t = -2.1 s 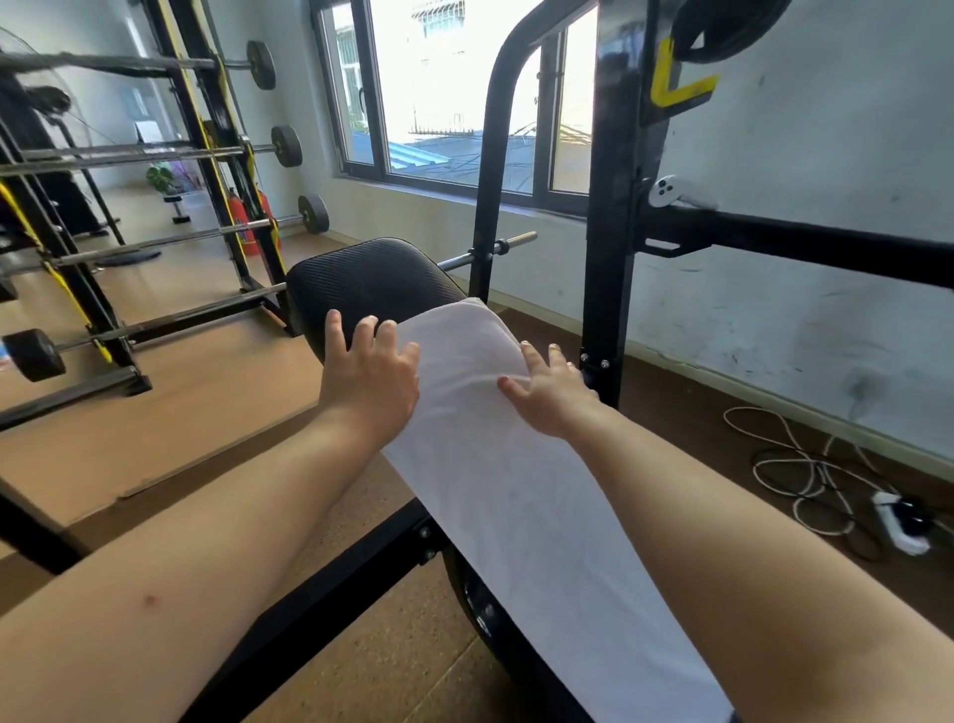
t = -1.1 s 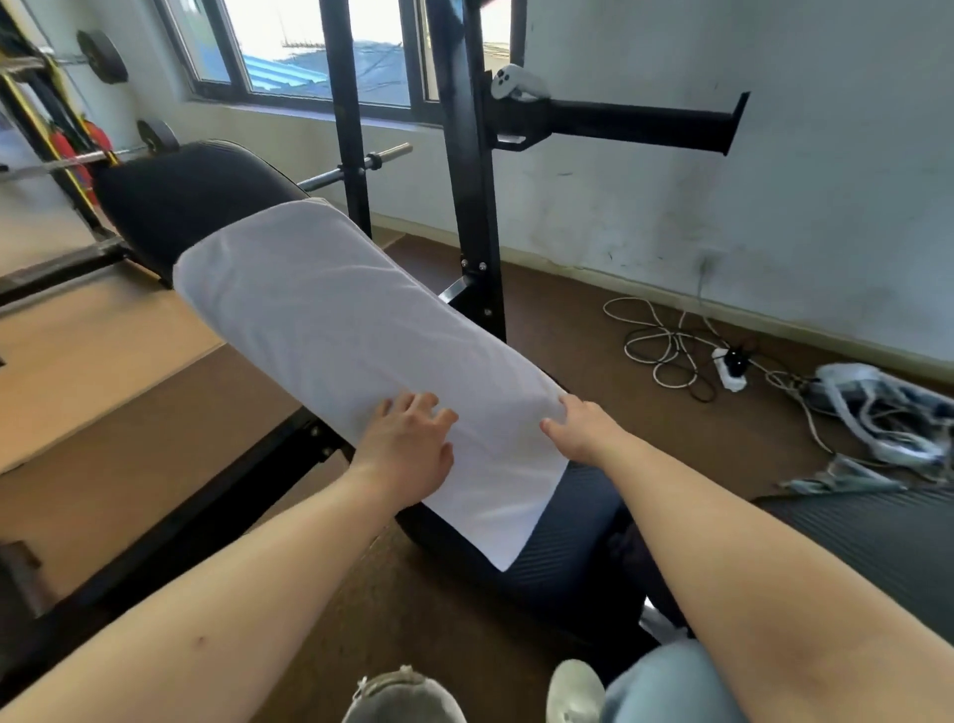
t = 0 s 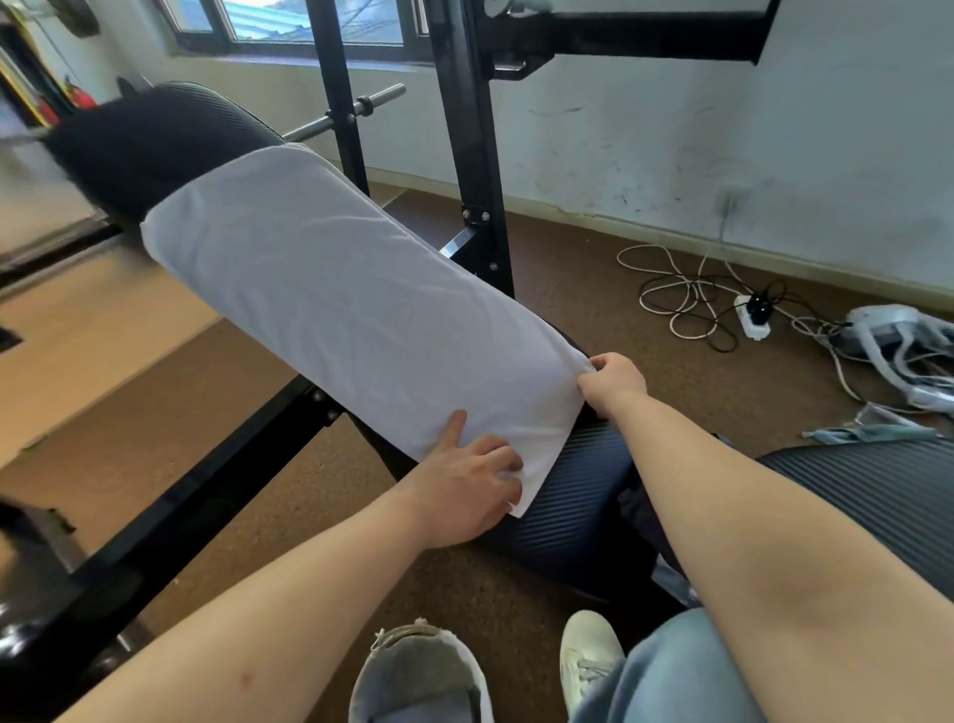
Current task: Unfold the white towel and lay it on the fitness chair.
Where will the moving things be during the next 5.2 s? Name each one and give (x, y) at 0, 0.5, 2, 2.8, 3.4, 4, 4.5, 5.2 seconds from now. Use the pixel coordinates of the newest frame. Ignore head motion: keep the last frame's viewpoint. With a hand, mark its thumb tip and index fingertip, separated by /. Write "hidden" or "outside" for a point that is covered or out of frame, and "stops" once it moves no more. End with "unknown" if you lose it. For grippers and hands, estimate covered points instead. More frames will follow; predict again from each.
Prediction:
white towel: (365, 313) (349, 298) (303, 270) (301, 272) (271, 243) (219, 192) (205, 298) (313, 609)
left hand: (509, 502)/(511, 497) (453, 371)/(451, 389) (119, 212)/(134, 221) (127, 211)/(129, 222) (82, 200)/(83, 206) outside outside (49, 599)/(30, 584)
right hand: (589, 380)/(589, 367) (576, 318)/(576, 312) (309, 118)/(310, 124) (287, 143)/(292, 145) (289, 92)/(296, 90) outside outside (444, 400)/(440, 400)

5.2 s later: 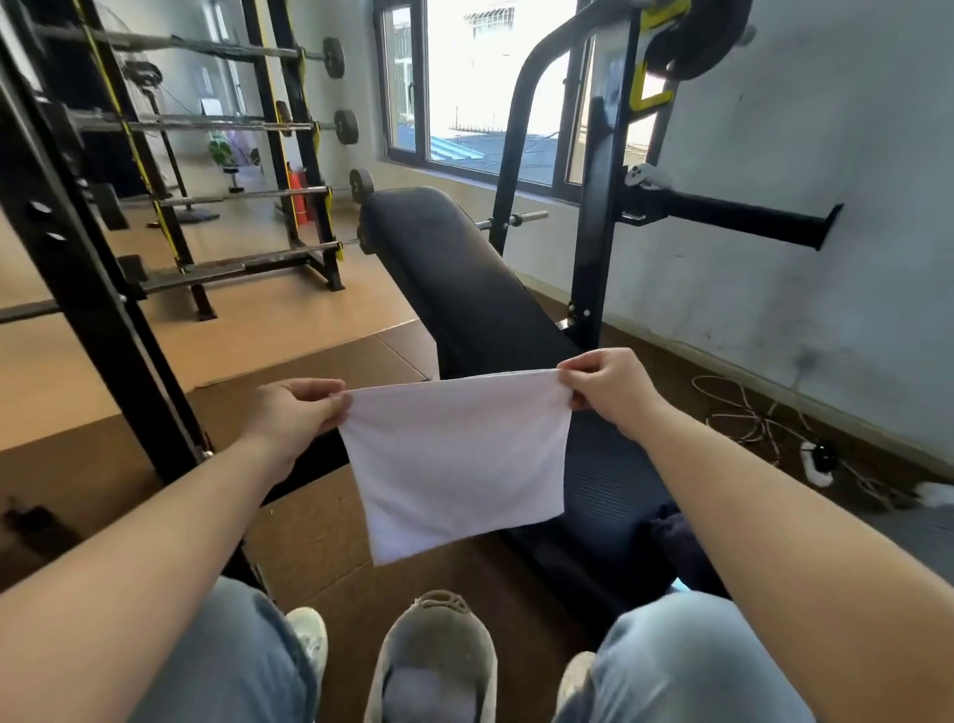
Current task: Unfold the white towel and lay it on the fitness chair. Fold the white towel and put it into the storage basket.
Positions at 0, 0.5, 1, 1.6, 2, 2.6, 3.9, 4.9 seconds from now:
white towel: (459, 459) (448, 510) (465, 508) (448, 509) (455, 502) (462, 508) (455, 501) (458, 489)
left hand: (351, 398)/(344, 390) (374, 451)/(370, 451) (448, 449)/(443, 446) (447, 444)/(445, 433) (418, 450)/(417, 439) (430, 482)/(427, 474) (427, 477)/(425, 471) (430, 479)/(429, 441)
right hand: (562, 370)/(559, 371) (531, 462)/(528, 457) (466, 441)/(464, 441) (441, 452)/(454, 444) (466, 455)/(465, 446) (475, 460)/(474, 449) (484, 472)/(485, 461) (487, 480)/(482, 446)

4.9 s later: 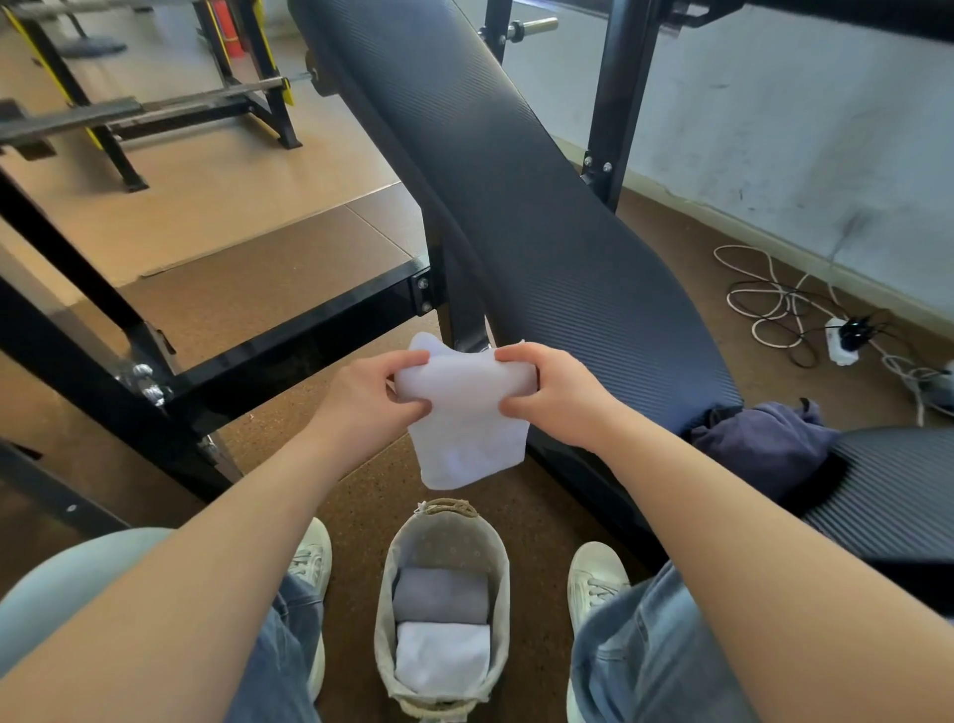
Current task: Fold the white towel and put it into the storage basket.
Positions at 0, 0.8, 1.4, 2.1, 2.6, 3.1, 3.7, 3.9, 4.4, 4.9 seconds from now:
white towel: (467, 410) (470, 418) (466, 407) (468, 399) (472, 397) (479, 395) (472, 391) (469, 393) (479, 433) (462, 489)
left hand: (429, 400)/(423, 349) (419, 349)/(414, 344) (432, 371)/(424, 336) (435, 396)/(429, 336) (425, 350)/(413, 316) (427, 359)/(452, 356) (430, 414)/(435, 363) (420, 409)/(429, 362) (421, 415)/(435, 403) (415, 471)/(399, 463)
right hand: (504, 398)/(495, 352) (514, 352)/(529, 325) (510, 359)/(495, 354) (512, 396)/(500, 345) (509, 360)/(508, 347) (515, 344)/(507, 338) (520, 396)/(499, 360) (511, 414)/(494, 363) (512, 420)/(506, 404) (496, 501)/(496, 454)

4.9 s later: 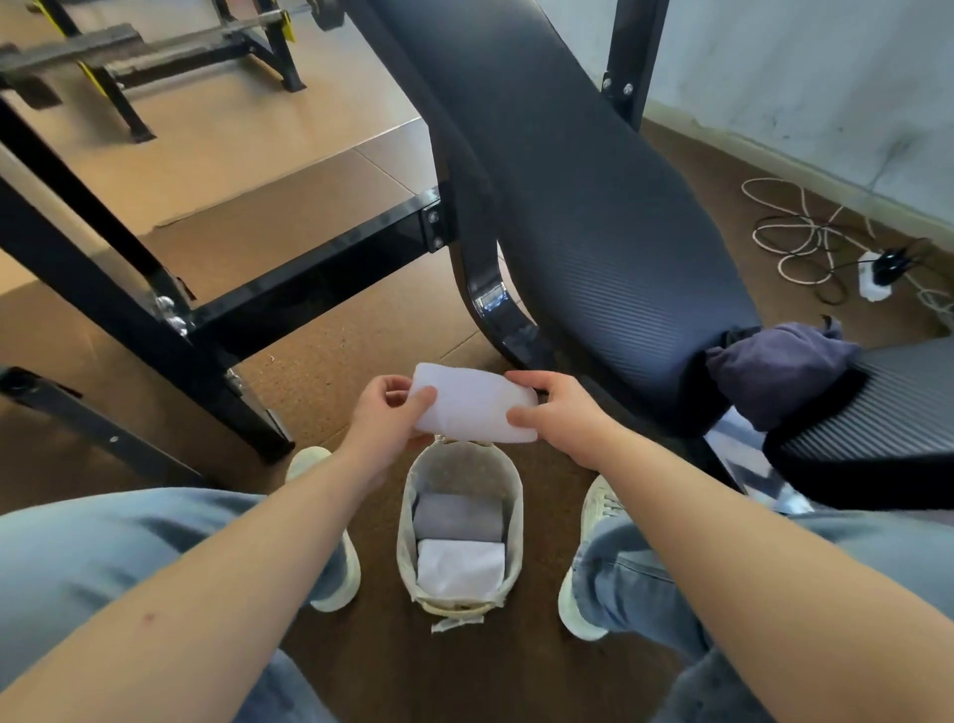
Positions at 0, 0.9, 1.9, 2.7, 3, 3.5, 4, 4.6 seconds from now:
white towel: (474, 404) (455, 477) (459, 473) (458, 470) (461, 467) (464, 466) (461, 464) (473, 475)
left hand: (429, 386)/(413, 381) (438, 483)/(433, 466) (438, 480)/(443, 467) (463, 493)/(457, 462) (461, 493)/(455, 462) (464, 501)/(454, 461) (450, 492)/(451, 466) (459, 464)/(464, 423)
right hand: (507, 414)/(507, 373) (473, 454)/(479, 447) (481, 487)/(470, 472) (464, 495)/(466, 455) (463, 498)/(468, 457) (461, 510)/(465, 465) (472, 508)/(466, 464) (501, 470)/(487, 416)

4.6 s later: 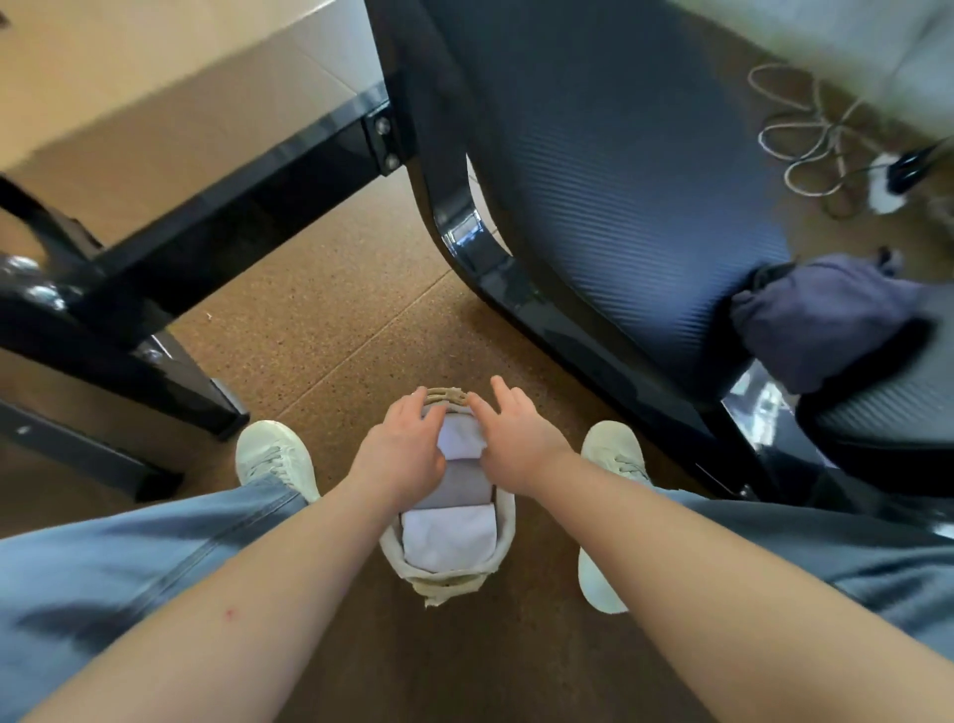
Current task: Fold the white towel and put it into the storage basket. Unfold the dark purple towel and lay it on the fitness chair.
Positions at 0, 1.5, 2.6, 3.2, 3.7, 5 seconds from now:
dark purple towel: (824, 316) (733, 301) (617, 279) (575, 234) (558, 260) (552, 294)
left hand: (438, 444)/(441, 394) (735, 334)/(741, 276) (644, 310)/(636, 219) (567, 174)/(590, 218) (547, 246)/(551, 198) (578, 258)/(557, 195)
right hand: (487, 448)/(468, 384) (804, 362)/(829, 282) (730, 271)/(729, 179) (697, 215)/(721, 174) (641, 164)/(656, 210) (585, 256)/(596, 203)

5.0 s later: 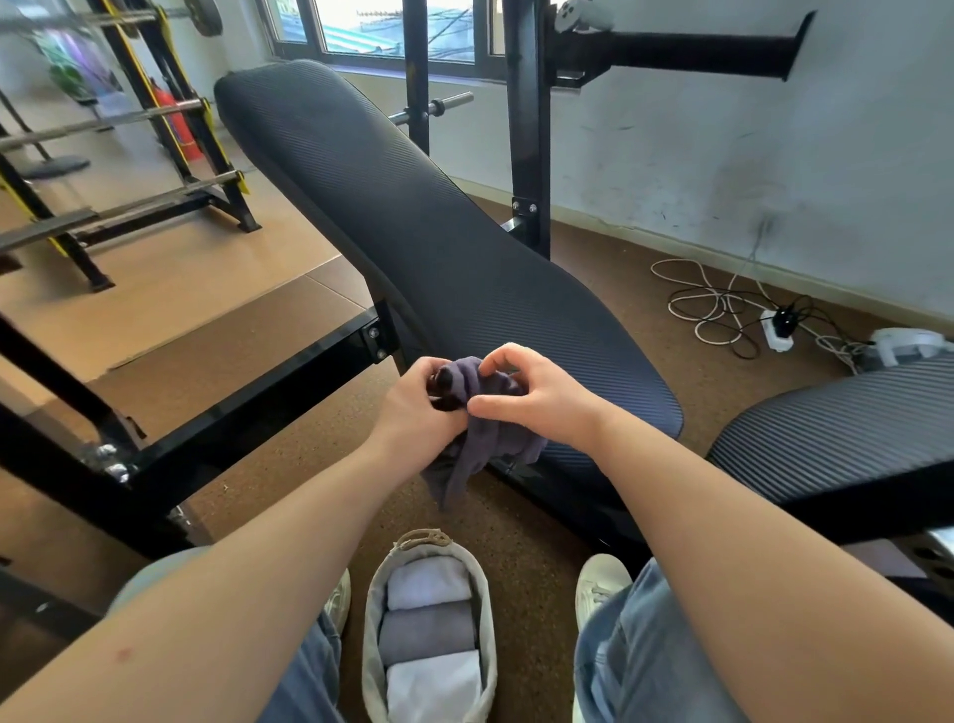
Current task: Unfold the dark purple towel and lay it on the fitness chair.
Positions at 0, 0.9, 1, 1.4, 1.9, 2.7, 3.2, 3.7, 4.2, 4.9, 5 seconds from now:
dark purple towel: (480, 432) (531, 433) (542, 434) (581, 428) (619, 501) outside outside outside stops
dark purple towel: hidden (476, 431) (472, 408) (492, 383) (514, 467) (682, 413) (839, 421) (721, 369) (604, 398) (543, 416) (548, 407)
left hand: (475, 406)/(459, 372) (518, 388)/(502, 363) (497, 378)/(490, 358) (473, 360)/(473, 344) (561, 391)/(547, 387) (696, 280)/(686, 285) (905, 299)/(886, 298) (715, 318)/(707, 317) (615, 345)/(598, 293) (511, 334)/(499, 312) (501, 344)/(491, 326)
right hand: (470, 404)/(476, 375) (574, 349)/(551, 336) (591, 349)/(571, 336) (590, 356)/(580, 349) (594, 411)/(570, 382) (949, 333)/(926, 316) outside (914, 308)/(885, 287) (629, 356)/(597, 299) (596, 319)/(548, 288) (608, 290)/(567, 266)

